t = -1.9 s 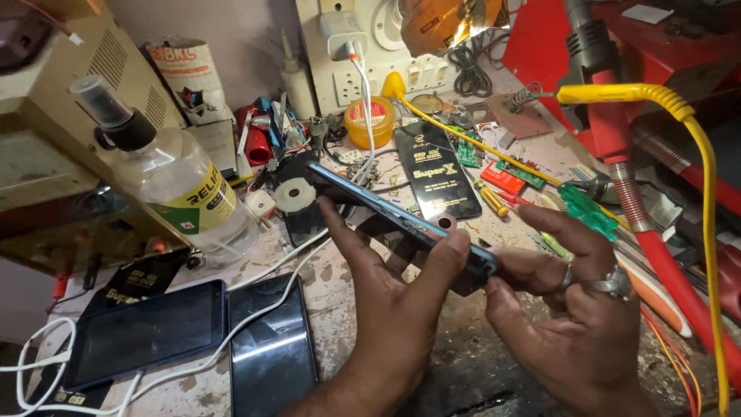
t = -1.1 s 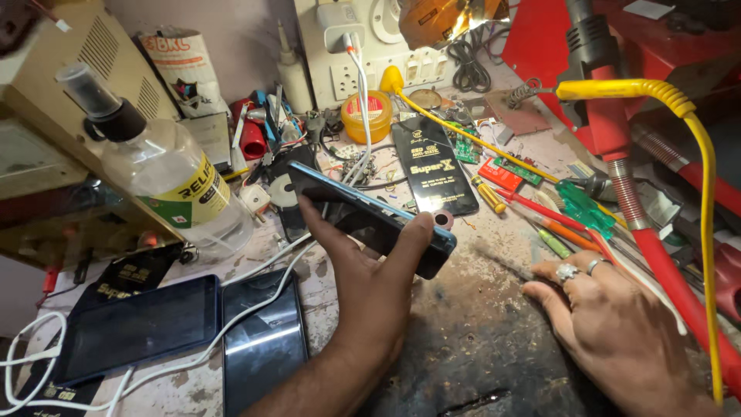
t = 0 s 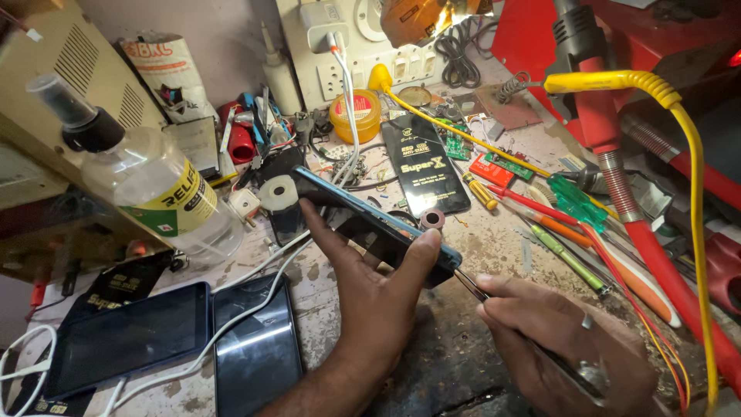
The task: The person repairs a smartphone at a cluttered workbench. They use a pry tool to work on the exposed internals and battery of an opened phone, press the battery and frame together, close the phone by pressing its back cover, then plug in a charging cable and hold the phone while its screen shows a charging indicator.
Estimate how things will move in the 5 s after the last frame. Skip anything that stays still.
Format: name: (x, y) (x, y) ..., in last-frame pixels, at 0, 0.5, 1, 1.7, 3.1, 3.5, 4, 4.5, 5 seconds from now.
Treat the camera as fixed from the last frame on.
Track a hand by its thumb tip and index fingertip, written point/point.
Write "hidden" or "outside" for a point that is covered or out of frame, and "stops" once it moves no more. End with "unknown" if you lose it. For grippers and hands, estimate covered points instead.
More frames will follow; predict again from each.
light blue smartphone with exposed battery: (376, 225) (372, 223) (377, 223) (390, 225) (389, 227) (394, 232) (400, 235) (399, 232) (419, 232)
black metal tweezers: (542, 347) (546, 254) (600, 324) (552, 318) (620, 316) (612, 349) (550, 374) (546, 377) (542, 380)
left hand: (428, 238)/(311, 202) (424, 239)/(310, 206) (427, 239)/(310, 203) (450, 260)/(314, 196) (424, 252)/(345, 189) (425, 263)/(366, 187) (438, 270)/(371, 185) (443, 267)/(350, 187) (487, 296)/(349, 187)
right hand: (482, 313)/(497, 300) (507, 286)/(512, 267) (528, 315)/(559, 300) (484, 311)/(516, 293) (547, 312)/(590, 292) (537, 342)/(579, 314) (512, 388)/(531, 350) (486, 319)/(482, 269) (476, 317)/(495, 286)

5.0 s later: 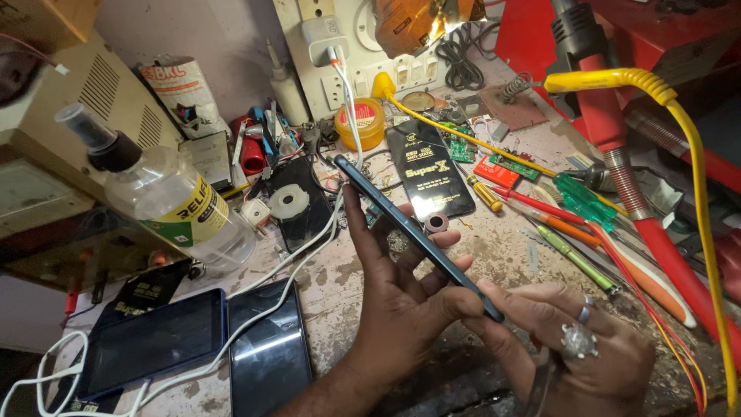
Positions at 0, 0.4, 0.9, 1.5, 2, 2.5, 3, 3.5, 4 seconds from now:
light blue smartphone with exposed battery: (417, 237) (441, 251) (466, 281) (470, 296) (459, 294) (456, 297) (438, 263) (440, 257) (477, 295)
black metal tweezers: (542, 382) (573, 346) (579, 329) (533, 317) (554, 292) (557, 316) (588, 262) (532, 297) hidden
left hand: (483, 299)/(350, 195) (466, 273)/(337, 171) (437, 287)/(456, 263) (439, 307)/(451, 286) (437, 301)/(438, 264) (423, 318)/(431, 290) (417, 281)/(426, 257) (406, 274)/(414, 247) (456, 345)/(450, 273)
right hand: (476, 319)/(492, 289) (512, 287)/(528, 267) (517, 303)/(528, 277) (486, 307)/(484, 274) (508, 308)/(506, 266) (509, 318)/(505, 287) (571, 276)/(590, 239) (537, 292)/(533, 257) (507, 319)/(518, 282)

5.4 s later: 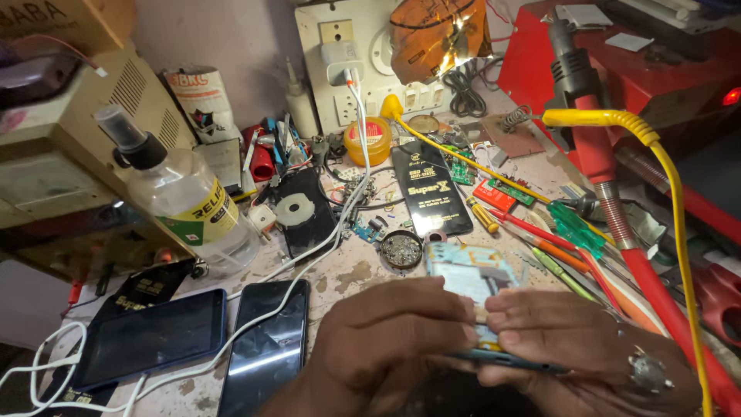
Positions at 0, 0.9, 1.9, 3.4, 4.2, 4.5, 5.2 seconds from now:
light blue smartphone with exposed battery: (480, 295) (444, 269) (389, 269) (385, 247) (148, 204) outside (119, 332)
white charging cable with orange-trimmed plugs: (299, 276) (299, 276) (299, 276) (299, 276) (299, 276) (299, 276) (374, 278)
left hand: (437, 346)/(461, 337) (455, 364)/(463, 346) (349, 247)/(365, 252) (352, 264)/(359, 238) (172, 251)/(186, 147) outside/(21, 142) (8, 385)/(215, 236)
right hand: (481, 366)/(513, 334) (499, 339)/(491, 315) (449, 317)/(431, 304) (431, 341)/(424, 304) outside outside/(334, 408) (381, 258)/(371, 276)

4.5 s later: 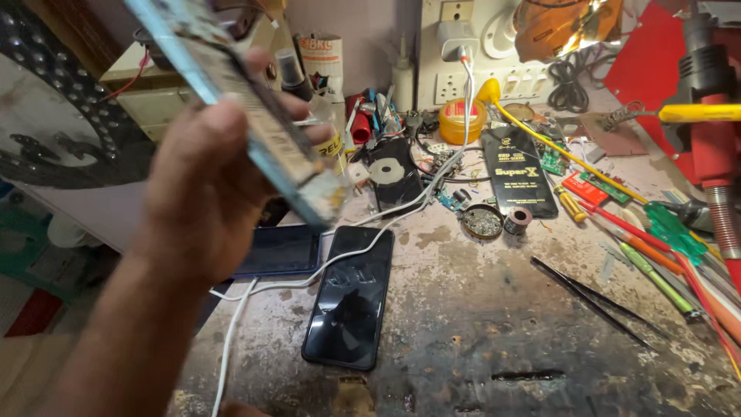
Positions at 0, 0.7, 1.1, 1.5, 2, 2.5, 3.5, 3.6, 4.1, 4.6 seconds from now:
light blue smartphone with exposed battery: (245, 104) (313, 199) (472, 212) (406, 180) (394, 167) (466, 177) (445, 160) (443, 161) (446, 168) (498, 147)
white charging cable with orange-trimmed plugs: (370, 246) (455, 240) (512, 224) (482, 223) (492, 215) (556, 267) (530, 226) (530, 227) (532, 231) (404, 234)
left hand: (250, 111)/(264, 55) (272, 201)/(370, 152) (453, 204)/(512, 184) (394, 174)/(427, 151) (354, 166)/(409, 167) (463, 141)/(482, 170) (482, 189)/(481, 156) (485, 190)/(492, 162) (493, 203)/(502, 188) (520, 182)/(479, 141)
right hand: (417, 355)/(412, 336) (473, 217)/(460, 234) (499, 217)/(499, 193) (464, 292)/(469, 281) (481, 271)/(481, 263) (519, 247)/(521, 228) (508, 255)/(517, 236) (510, 256)/(509, 240) (508, 266)/(509, 252) (510, 245)/(506, 233)

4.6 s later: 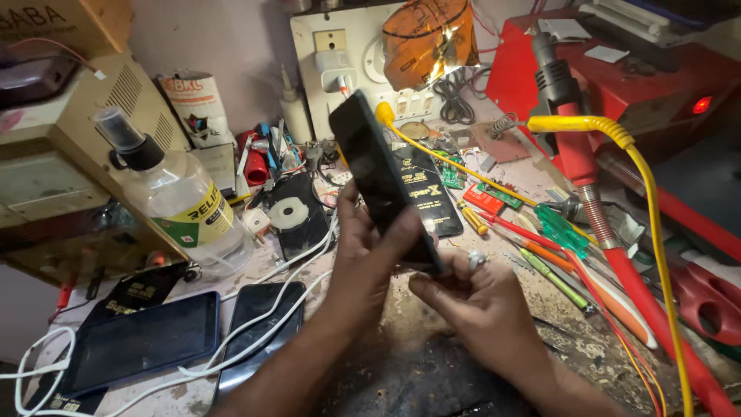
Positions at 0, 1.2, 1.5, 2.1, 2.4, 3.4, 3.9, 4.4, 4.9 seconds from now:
light blue smartphone with exposed battery: (384, 183) (389, 238) (388, 239) (392, 251) (393, 250) (390, 270) (378, 257) (396, 254) (402, 248)
white charging cable with orange-trimmed plugs: (307, 290) (460, 347) (464, 354) (466, 364) (471, 368) (441, 360) (475, 366) (491, 353) (505, 342)
left hand: (408, 221)/(367, 178) (390, 265)/(388, 233) (394, 264)/(393, 239) (380, 250)/(387, 230) (380, 251)/(387, 234) (369, 249)/(380, 240) (354, 239)/(364, 227) (372, 247)/(378, 235) (376, 249)/(386, 240)
right hand: (414, 283)/(410, 268) (433, 292)/(417, 260) (434, 292)/(418, 269) (429, 279)/(414, 268) (433, 281)/(417, 273) (425, 291)/(414, 282) (413, 277)/(402, 269) (437, 269)/(421, 260) (445, 264)/(426, 252)

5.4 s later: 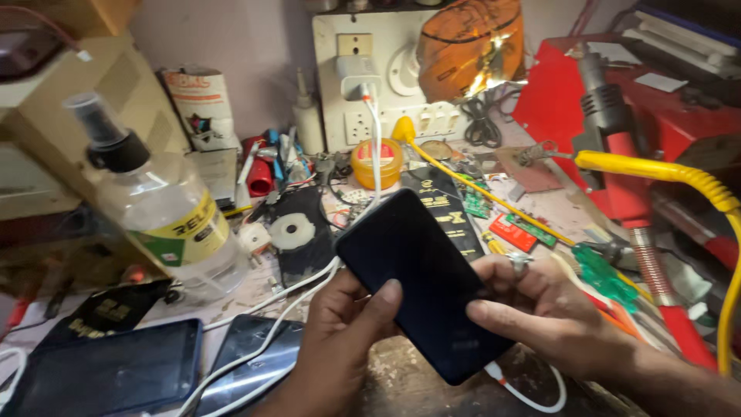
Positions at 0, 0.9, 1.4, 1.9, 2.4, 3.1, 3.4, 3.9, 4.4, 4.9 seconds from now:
light blue smartphone with exposed battery: (424, 286) (420, 302) (410, 325) (434, 270) (428, 267) stops
white charging cable with orange-trimmed plugs: (544, 408) (529, 407) (499, 404) (535, 387) (529, 412) stops
left hand: (392, 288)/(404, 276) (409, 303)/(404, 280) (385, 282)/(389, 263) (427, 324)/(433, 290) (431, 325)/(429, 287) (434, 345)/(427, 274) (435, 344)/(428, 274) (433, 338)/(424, 273) (429, 330)/(422, 271) (429, 331)/(422, 276)
right hand: (474, 312)/(454, 296) (472, 326)/(452, 308) (467, 353)/(446, 321) (480, 301)/(462, 283) (479, 301)/(457, 283) (469, 297)/(446, 281) (475, 298)/(451, 288) (471, 297)/(447, 287) stops

